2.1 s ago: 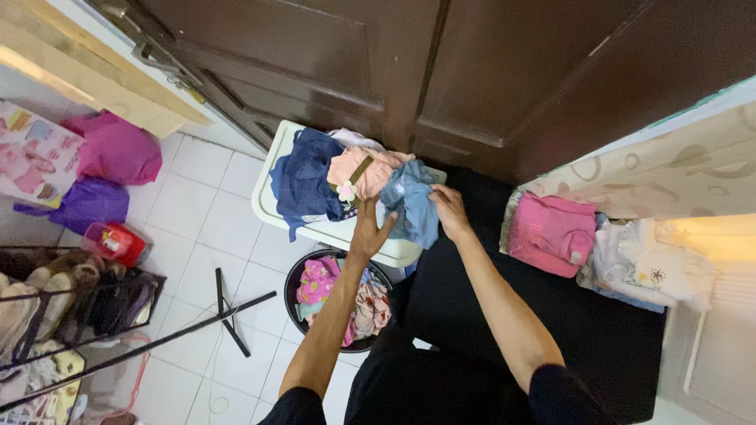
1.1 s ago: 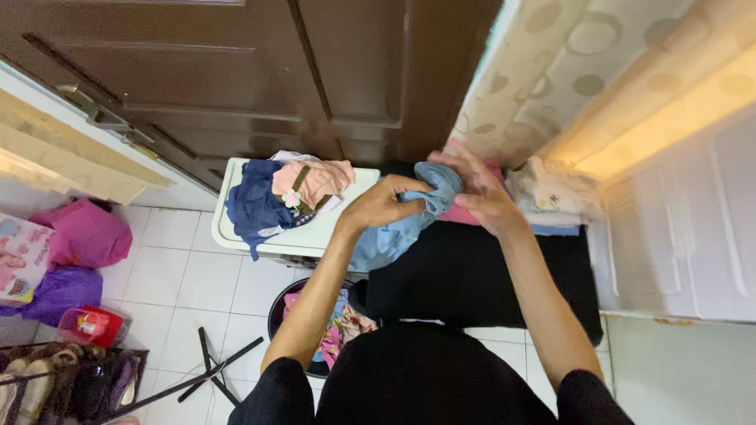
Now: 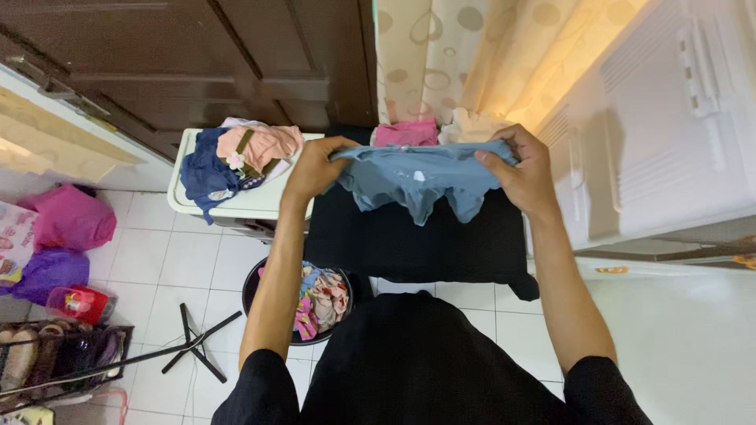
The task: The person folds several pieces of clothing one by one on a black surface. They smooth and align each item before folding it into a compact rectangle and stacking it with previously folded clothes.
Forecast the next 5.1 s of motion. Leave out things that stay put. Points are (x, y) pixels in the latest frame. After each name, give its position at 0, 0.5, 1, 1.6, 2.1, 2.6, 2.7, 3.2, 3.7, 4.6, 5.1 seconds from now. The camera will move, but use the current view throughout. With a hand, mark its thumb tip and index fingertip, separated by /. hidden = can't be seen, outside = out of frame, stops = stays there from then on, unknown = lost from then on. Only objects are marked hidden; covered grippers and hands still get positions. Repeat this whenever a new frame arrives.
light blue dress: (421, 177) (421, 219) (399, 209) (368, 209) (355, 197) (373, 109) (387, 96) (393, 128) (389, 133) (382, 226) (384, 217)
left hand: (351, 161)/(359, 150) (427, 201)/(422, 159) (411, 184)/(412, 183) (368, 165)/(375, 163) (271, 112)/(277, 113) (245, 21)/(242, 30) (240, 21)/(239, 34) (272, 78)/(281, 87) (266, 106)/(277, 111) (300, 214)/(302, 221) (309, 184)/(313, 186)
right hand: (477, 155)/(491, 146) (427, 188)/(430, 159) (431, 182)/(442, 161) (385, 225)/(385, 192) (449, 202)/(455, 199) (501, 89)/(499, 84) (515, 77)/(511, 74) (515, 94)/(515, 87) (496, 135)/(495, 128) (443, 225)/(441, 219) (430, 172)/(426, 166)

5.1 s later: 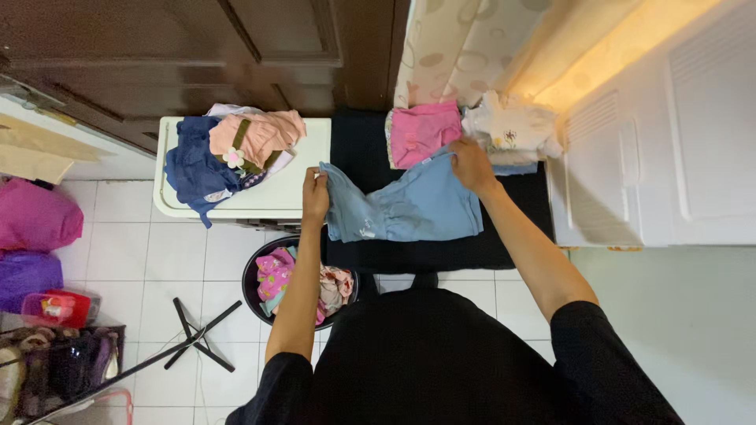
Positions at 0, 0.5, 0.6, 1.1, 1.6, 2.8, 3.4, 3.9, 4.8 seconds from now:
light blue dress: (408, 207) (408, 209) (408, 208) (432, 154) (443, 162) (432, 217) (423, 216) (429, 216) (413, 210)
left hand: (323, 173)/(326, 176) (342, 191)/(325, 179) (339, 193)/(329, 182) (341, 161)/(341, 150) (353, 154)/(353, 147) (351, 229)/(346, 221) (358, 207)/(336, 202) (362, 200)/(351, 195) (337, 194)/(327, 178)
right hand: (455, 155)/(451, 149) (454, 167)/(451, 157) (459, 171)/(460, 160) (511, 155)/(520, 148) (531, 168)/(538, 160) (386, 231)/(382, 226) (437, 210)/(439, 198) (484, 180)/(489, 180) (462, 176)/(457, 165)

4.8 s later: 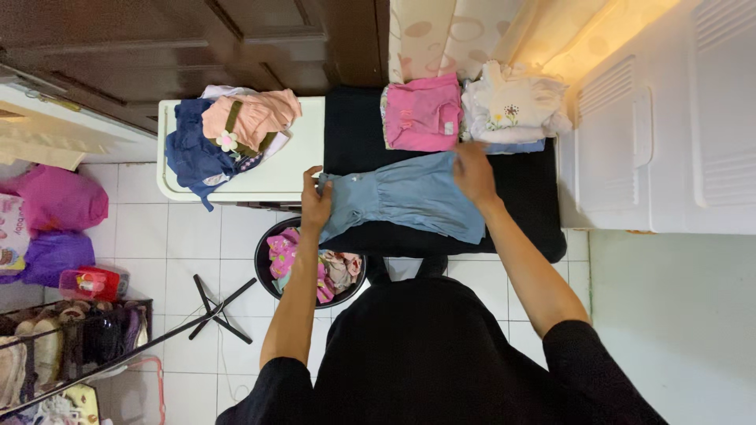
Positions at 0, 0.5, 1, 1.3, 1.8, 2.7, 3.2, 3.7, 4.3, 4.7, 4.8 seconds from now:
light blue dress: (408, 198) (402, 201) (403, 199) (414, 198) (433, 205) (425, 211) (414, 200) (405, 201) stops
left hand: (329, 183)/(319, 167) (338, 182)/(336, 177) (343, 180)/(343, 171) (323, 175)/(321, 166) (334, 184)/(331, 178) (345, 192)/(342, 187) (335, 185)/(332, 180) (345, 220)/(313, 195) (330, 229)/(319, 218) (324, 240)/(313, 221) (333, 241)/(318, 216)
right hand: (458, 162)/(453, 150) (438, 170)/(426, 155) (429, 199)/(429, 171) (490, 196)/(493, 183) (544, 188)/(552, 185) (512, 180)/(522, 175) (502, 170)/(505, 167) (410, 235)/(414, 215) (348, 257)/(343, 234) (349, 233)/(347, 226) (348, 226)/(348, 221)

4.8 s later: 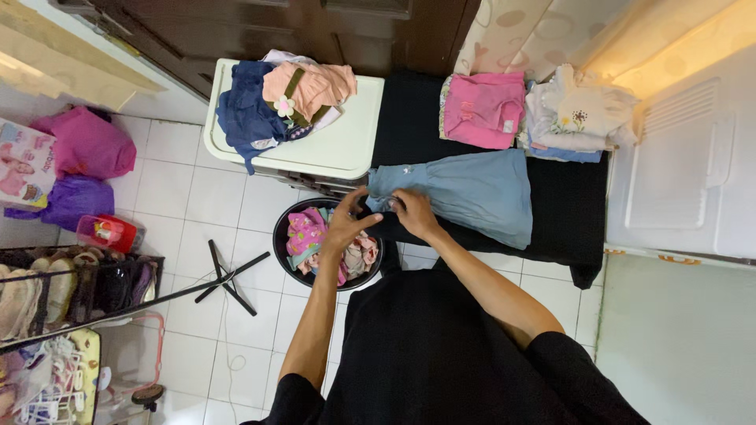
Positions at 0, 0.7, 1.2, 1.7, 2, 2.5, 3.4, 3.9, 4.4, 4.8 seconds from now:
light blue dress: (455, 195) (454, 193) (455, 189) (451, 180) (450, 177) (447, 177) (467, 193) (468, 201) (468, 205) (472, 207)
left hand: (378, 217)/(364, 191) (374, 202)/(369, 194) (375, 203)/(386, 200) (374, 180)/(378, 177) (373, 176)/(376, 172) (378, 181)/(361, 167) (395, 176)/(383, 169) (402, 194)/(388, 173) (397, 210)/(397, 202) (395, 218)/(403, 205)
right hand: (392, 205)/(393, 200) (483, 245)/(493, 224) (508, 235)/(505, 227) (513, 198)/(510, 194) (508, 181)/(507, 176) (506, 182)/(521, 171) (533, 197)/(550, 198) (523, 228)/(529, 209) (519, 236)/(522, 223) (519, 256)/(519, 246)

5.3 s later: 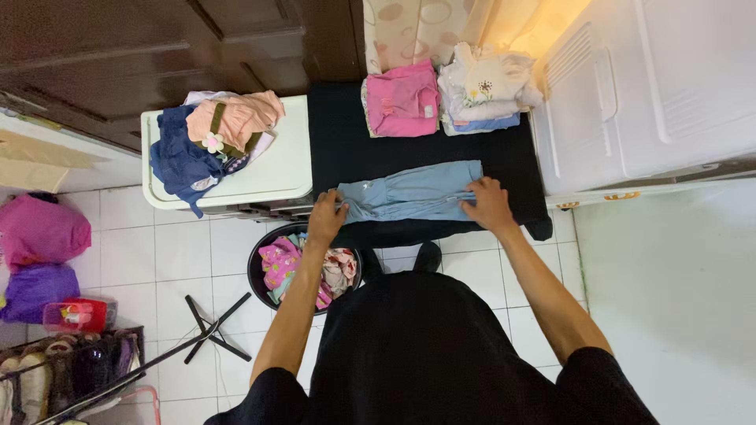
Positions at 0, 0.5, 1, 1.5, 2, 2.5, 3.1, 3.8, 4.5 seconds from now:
light blue dress: (411, 194) (414, 193) (414, 195) (416, 194) (424, 194) (438, 192) (438, 191) (439, 192) (439, 183)
left hand: (347, 205)/(340, 198) (351, 207)/(329, 204) (351, 204)/(323, 186) (347, 202)/(337, 197) (357, 194)/(339, 185) (389, 192)/(368, 171) (402, 191)/(399, 179) (431, 218)/(424, 185) (414, 182)/(403, 168)
right hand: (462, 205)/(468, 190) (399, 232)/(402, 211) (370, 236)/(380, 199) (366, 230)/(383, 194) (366, 230)/(385, 187) (381, 205)/(400, 171) (444, 192)/(453, 173) (461, 201)/(469, 184) (460, 183)/(473, 166)

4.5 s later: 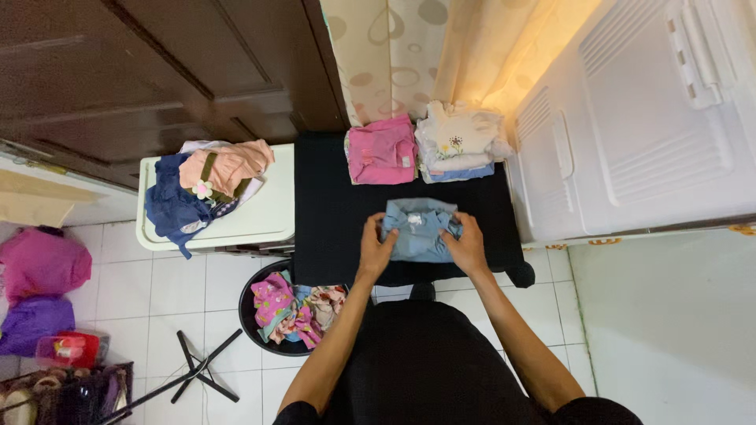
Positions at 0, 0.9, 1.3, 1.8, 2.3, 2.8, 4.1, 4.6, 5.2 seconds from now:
light blue dress: (421, 230) (381, 139) (382, 146) (375, 152) (375, 152) (375, 152) (375, 152) (375, 152) hidden
navy blue garment: (174, 198) (174, 198) (174, 198) (174, 198) (174, 198) (175, 207) (197, 146) (251, 109) (368, 144)
left hand: (396, 230)/(385, 216) (365, 146)/(356, 134) (375, 156)/(364, 137) (355, 175)/(340, 158) (255, 216)/(245, 209) (212, 228)/(194, 222) (99, 110)/(108, 115) (166, 67)/(167, 72) (283, 95)/(268, 67)
right hand: (441, 231)/(453, 214) (392, 157)/(386, 133) (378, 157)/(389, 136) (375, 163)/(381, 141) (313, 192)/(309, 177) (228, 207)/(219, 198) (206, 179)/(212, 124) (240, 159)/(270, 95) (399, 94)/(398, 91)

